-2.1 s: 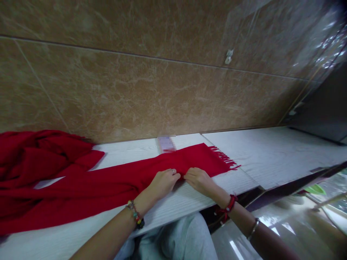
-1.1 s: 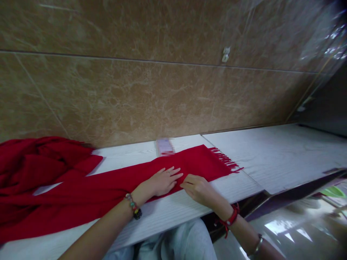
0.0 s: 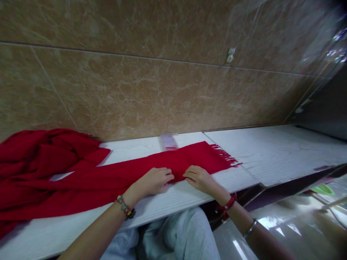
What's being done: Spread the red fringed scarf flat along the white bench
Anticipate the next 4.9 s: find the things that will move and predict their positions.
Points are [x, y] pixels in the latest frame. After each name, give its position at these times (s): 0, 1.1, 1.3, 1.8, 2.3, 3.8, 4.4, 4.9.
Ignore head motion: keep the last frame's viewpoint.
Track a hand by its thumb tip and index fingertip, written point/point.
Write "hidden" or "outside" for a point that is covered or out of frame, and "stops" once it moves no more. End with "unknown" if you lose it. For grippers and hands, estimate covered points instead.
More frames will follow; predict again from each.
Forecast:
left hand: [168, 184]/[173, 181] [171, 183]/[172, 184] [174, 189]/[176, 185] [171, 201]/[178, 183] [169, 181]/[171, 169] [160, 181]/[176, 174] [165, 175]/[176, 171] [170, 186]/[178, 185]
right hand: [186, 178]/[182, 178] [180, 180]/[178, 182] [183, 181]/[179, 182] [194, 166]/[186, 160] [182, 161]/[177, 153] [202, 173]/[194, 171] [203, 165]/[197, 164] [209, 174]/[203, 174]

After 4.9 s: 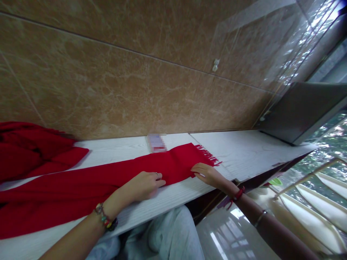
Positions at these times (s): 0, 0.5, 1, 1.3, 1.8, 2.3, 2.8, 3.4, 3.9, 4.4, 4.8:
red fringed scarf: [101, 181] [101, 181] [100, 180] [101, 175] [96, 178] [100, 176] [98, 176] [87, 176] [88, 187] [88, 187] [91, 185]
left hand: [157, 187]/[165, 186] [161, 191]/[165, 191] [154, 176]/[151, 163] unknown
right hand: [195, 174]/[189, 173] [199, 175]/[194, 174] [178, 160]/[175, 151] [176, 157]/[175, 149] [172, 156]/[170, 147] [158, 170]/[153, 158] [157, 177]/[149, 164] unknown

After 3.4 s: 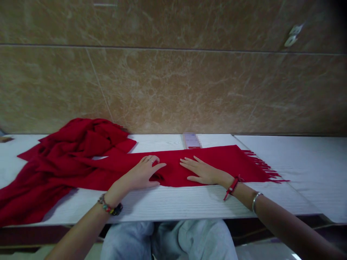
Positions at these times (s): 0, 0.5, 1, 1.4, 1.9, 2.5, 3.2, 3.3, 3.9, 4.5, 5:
red fringed scarf: [136, 162] [136, 171] [136, 171] [138, 170] [139, 169] [137, 170] [136, 170] [137, 171] [136, 166] [140, 161] [140, 160]
left hand: [158, 183]/[166, 166] [133, 177]/[137, 172] [115, 182]/[128, 176] [129, 182]/[134, 181] [126, 175]/[131, 180] [118, 189]/[127, 184] [93, 185]/[115, 181] [88, 190]/[111, 184] [135, 193]/[145, 185] [167, 182]/[167, 182] [168, 179]/[170, 180]

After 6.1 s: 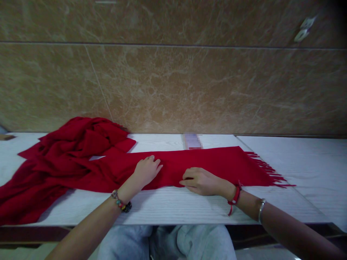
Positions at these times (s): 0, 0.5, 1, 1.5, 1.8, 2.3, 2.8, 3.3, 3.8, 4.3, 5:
red fringed scarf: [134, 164] [136, 164] [136, 165] [130, 164] [128, 164] [127, 165] [129, 165] [128, 165] [132, 162] stops
left hand: [162, 164]/[159, 163] [156, 163]/[150, 157] [155, 160]/[150, 153] [161, 164]/[154, 154] [160, 165]/[151, 154] unknown
right hand: [185, 187]/[181, 187] [186, 187]/[177, 186] [185, 187]/[177, 185] [170, 167]/[168, 156] [169, 163]/[170, 153] [178, 166]/[178, 155] [190, 158]/[190, 147] [217, 152]/[216, 146] [175, 174]/[172, 161] [175, 179]/[170, 165] [176, 188]/[175, 180]

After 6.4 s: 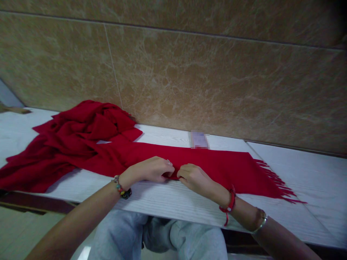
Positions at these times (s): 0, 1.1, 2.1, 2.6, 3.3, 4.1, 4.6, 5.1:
red fringed scarf: [139, 153] [138, 152] [134, 156] [135, 155] [137, 156] [140, 160] [138, 158] [132, 159]
left hand: [167, 177]/[167, 178] [158, 169]/[159, 164] [148, 177]/[151, 176] [147, 175]/[150, 174] [148, 177]/[150, 178] [134, 166]/[135, 161] [112, 167]/[118, 166] [116, 172]/[121, 172]
right hand: [179, 177]/[180, 181] [177, 189]/[172, 189] [162, 177]/[161, 178] [162, 177]/[163, 179] [159, 179]/[159, 181] [160, 187]/[157, 187] [164, 174]/[160, 175] [138, 180]/[135, 178]

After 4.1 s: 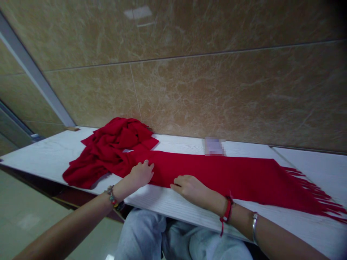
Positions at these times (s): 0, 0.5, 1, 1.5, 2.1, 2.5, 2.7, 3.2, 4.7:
red fringed scarf: [158, 165] [156, 163] [151, 164] [149, 165] [149, 165] [148, 166] [148, 168] [149, 161] [150, 163]
left hand: [153, 171]/[153, 166] [135, 171]/[140, 170] [139, 174]/[142, 175] [136, 172]/[141, 172] [129, 172]/[139, 170] [122, 167]/[130, 168] [121, 177]/[129, 178] [153, 178]/[158, 170] [158, 190]/[164, 183]
right hand: [176, 190]/[174, 190] [179, 178]/[176, 179] [156, 182]/[154, 180] [155, 178]/[156, 181] [154, 182]/[153, 184] [154, 182]/[154, 184] [155, 188]/[153, 190] [163, 179]/[162, 166] [175, 191]/[168, 182]

